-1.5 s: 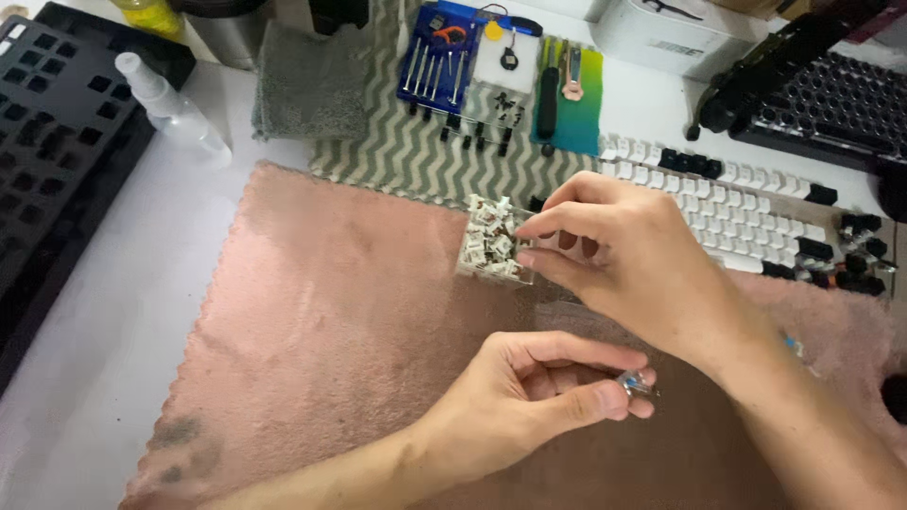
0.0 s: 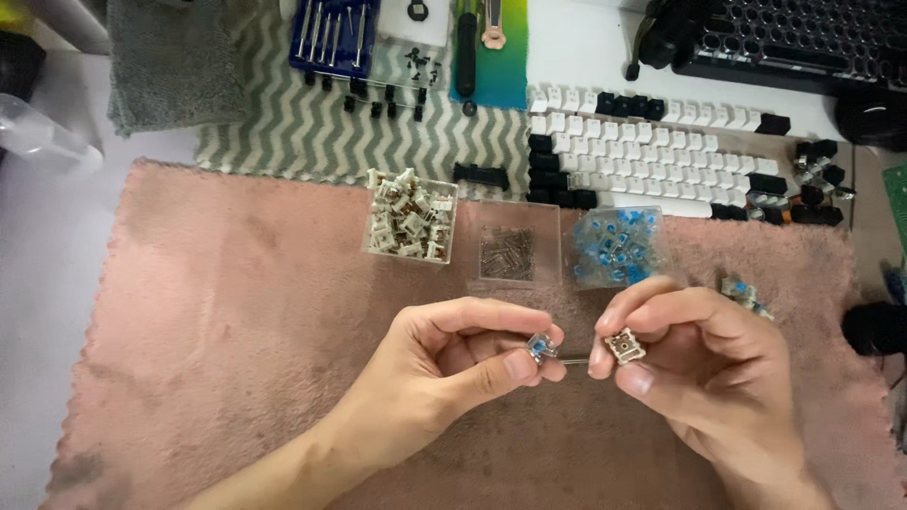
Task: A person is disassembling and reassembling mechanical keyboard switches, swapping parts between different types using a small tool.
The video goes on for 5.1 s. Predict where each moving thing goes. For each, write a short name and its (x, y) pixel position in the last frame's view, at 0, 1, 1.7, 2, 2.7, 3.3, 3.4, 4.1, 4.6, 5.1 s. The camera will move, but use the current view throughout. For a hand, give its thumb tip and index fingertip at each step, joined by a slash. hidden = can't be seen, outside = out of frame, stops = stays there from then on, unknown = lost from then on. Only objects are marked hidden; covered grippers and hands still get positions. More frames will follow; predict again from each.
clear switch top with blue stem: (540, 347) (541, 360) (543, 371) (545, 373) (548, 375) (555, 379) (555, 379) (556, 397) stops
white switch bottom housing: (625, 346) (584, 366) (577, 369) (580, 369) (576, 377) (572, 383) (571, 383) (567, 403) stops
left hand: (529, 365)/(549, 330) (538, 387)/(553, 351) (546, 401)/(553, 342) (547, 402)/(548, 346) (544, 413)/(533, 385) (546, 406)/(541, 384) (545, 405)/(542, 385) (534, 397)/(539, 401) (541, 411)/(536, 402) (547, 424)/(543, 390)
right hand: (623, 376)/(630, 328) (586, 387)/(597, 352) (581, 386)/(588, 360) (586, 387)/(592, 358) (576, 398)/(593, 371) (576, 400)/(593, 379) (576, 399)/(591, 379) (580, 416)/(592, 402) (581, 410)/(595, 394) (578, 417)/(598, 399)

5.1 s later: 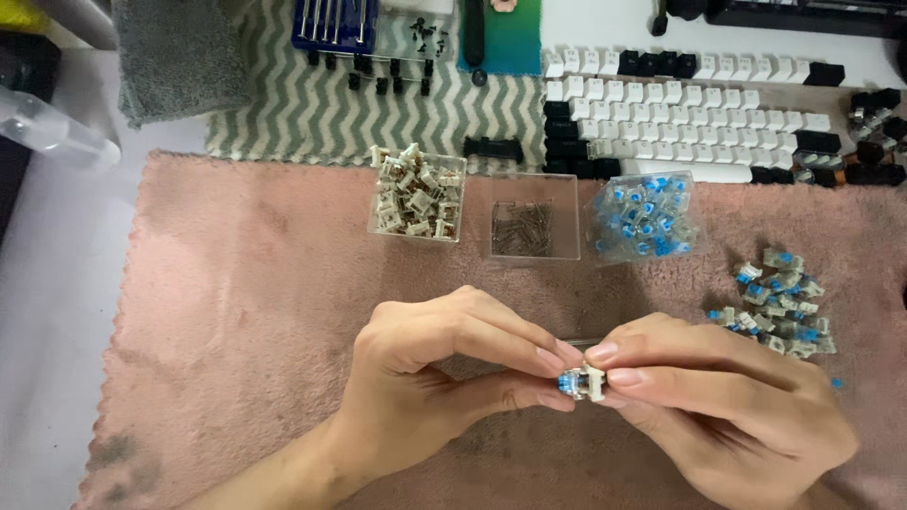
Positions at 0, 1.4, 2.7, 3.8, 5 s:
clear switch top with blue stem: (571, 382) (573, 381) (557, 354) (571, 364) (581, 363)
white switch bottom housing: (595, 382) (591, 381) (573, 355) (579, 356) (589, 362)
left hand: (566, 407)/(559, 371) (571, 398)/(563, 361) (567, 362)/(560, 317) (569, 376)/(563, 286) (580, 382)/(565, 339)
right hand: (602, 399)/(622, 380) (605, 396)/(622, 374) (582, 376)/(574, 344) (588, 368)/(592, 332) (602, 379)/(604, 343)

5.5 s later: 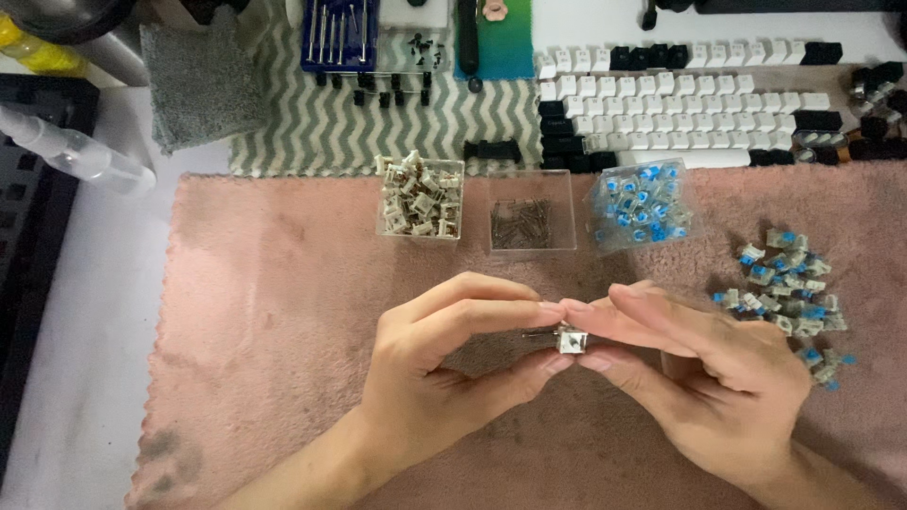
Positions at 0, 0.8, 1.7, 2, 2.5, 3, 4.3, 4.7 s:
white switch bottom housing: (571, 343) (839, 262) hidden hidden hidden hidden hidden hidden
clear switch top with blue stem: hidden hidden hidden hidden (576, 303) hidden (532, 289) (546, 293)
left hand: (562, 357)/(553, 314) (524, 306)/(536, 306) (535, 321)/(535, 342) (541, 331)/(537, 350) (547, 326)/(584, 289) (559, 364)/(583, 334) (516, 292)/(549, 269) (531, 309)/(563, 271)
right hand: (589, 359)/(625, 281) (868, 268)/(867, 250) (648, 200)/(638, 191) (644, 222)/(639, 218) (598, 321)/(581, 298) (461, 219)/(442, 201) (615, 320)/(591, 293) (608, 324)/(585, 305)

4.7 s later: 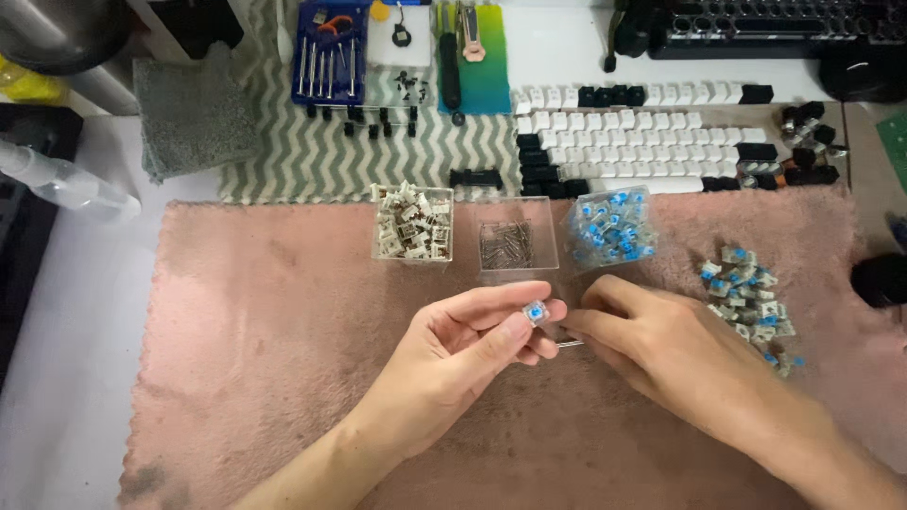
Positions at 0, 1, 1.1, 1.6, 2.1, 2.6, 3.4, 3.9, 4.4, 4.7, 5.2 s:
white switch bottom housing: hidden hidden hidden hidden hidden hidden (612, 297) (610, 289) (598, 294) (585, 312) (588, 320)
small metal spring: hidden (583, 324) (573, 329) (555, 317) (553, 323) (551, 329) (536, 319) (537, 319) (539, 320) (540, 320) (543, 326)
left hand: (523, 327)/(549, 291) (526, 333)/(547, 306) (528, 336)/(549, 307) (529, 339)/(548, 310) (533, 343)/(551, 312) (526, 337)/(548, 310) (517, 326)/(536, 297) (509, 326)/(528, 292) (515, 333)/(531, 302) (520, 339)/(530, 308) (523, 343)/(536, 309)
right hand: (589, 339)/(568, 322) (605, 334)/(592, 313) (602, 338)/(595, 314) (618, 344)/(578, 321) (588, 333)/(583, 325) (597, 348)/(597, 319) (632, 317)/(606, 275) (631, 305)/(603, 263) (622, 310)/(594, 277) (595, 340)/(593, 303) (603, 341)/(600, 312)

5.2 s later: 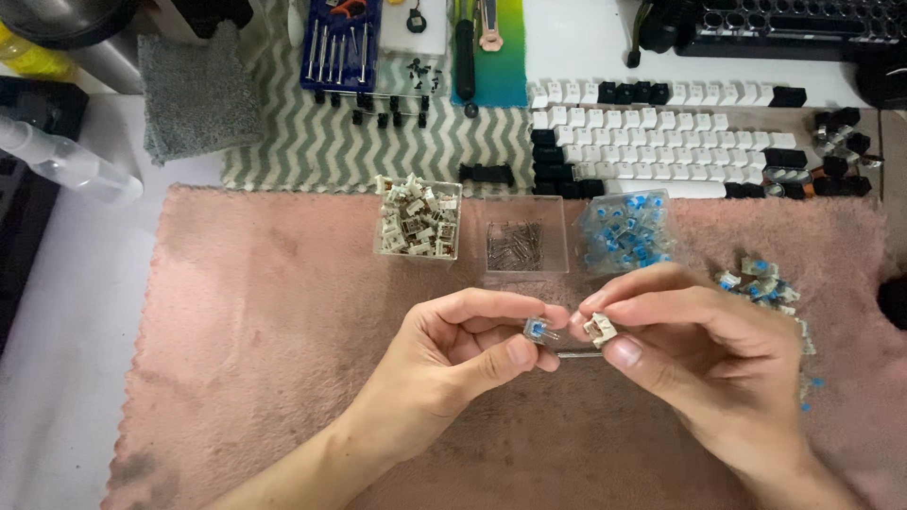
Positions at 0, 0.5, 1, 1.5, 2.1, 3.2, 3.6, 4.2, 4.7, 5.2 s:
clear switch top with blue stem: (536, 329) (538, 336) (536, 342) (542, 351) (542, 362) (550, 365) (539, 345) (544, 344) (541, 349) (539, 353)
white switch bottom housing: (599, 330) (589, 341) (584, 344) (569, 352) (567, 361) (567, 367) (556, 349) (562, 349) (557, 352) (550, 353)
left hand: (528, 350)/(544, 316) (535, 361)/(547, 323) (540, 371)/(548, 330) (548, 377)/(548, 335) (551, 382)/(548, 348) (551, 384)/(549, 347) (548, 366)/(545, 343) (547, 367)/(552, 350) (548, 376)/(552, 361) (552, 378)/(550, 349)
right hand: (614, 353)/(612, 323) (600, 363)/(612, 329) (596, 368)/(612, 333) (576, 373)/(588, 346) (584, 376)/(580, 358) (597, 388)/(590, 371) (591, 368)/(575, 350) (582, 355)/(586, 337) (581, 356)/(574, 339) (573, 352)/(565, 336)

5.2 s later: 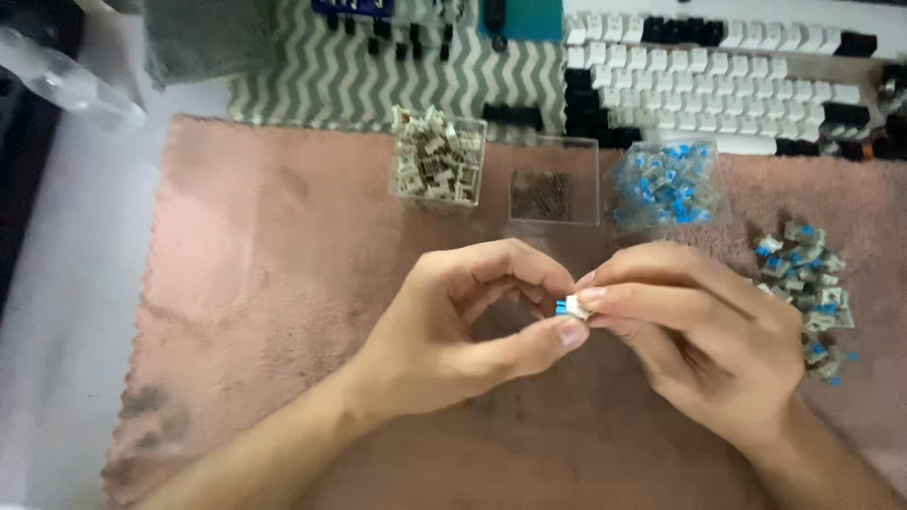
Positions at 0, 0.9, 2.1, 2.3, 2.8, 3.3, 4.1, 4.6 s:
clear switch top with blue stem: (564, 307) (559, 309) (584, 296) (629, 272) hidden hidden hidden hidden
white switch bottom housing: (577, 307) (572, 309) (590, 305) (628, 284) (854, 280) hidden hidden hidden
left hand: (578, 333)/(578, 303) (569, 326)/(565, 310) (570, 308)/(593, 305) (559, 302)/(577, 297) (523, 275)/(525, 287) (532, 277)/(531, 291) (588, 328)/(590, 303) (545, 276)/(564, 241)
right hand: (601, 308)/(594, 291) (592, 325)/(588, 295) (597, 310)/(586, 286) (653, 289)/(643, 259) (867, 292)/(857, 257) (734, 203)/(723, 188) (666, 234)/(657, 228) (644, 187)/(633, 179)

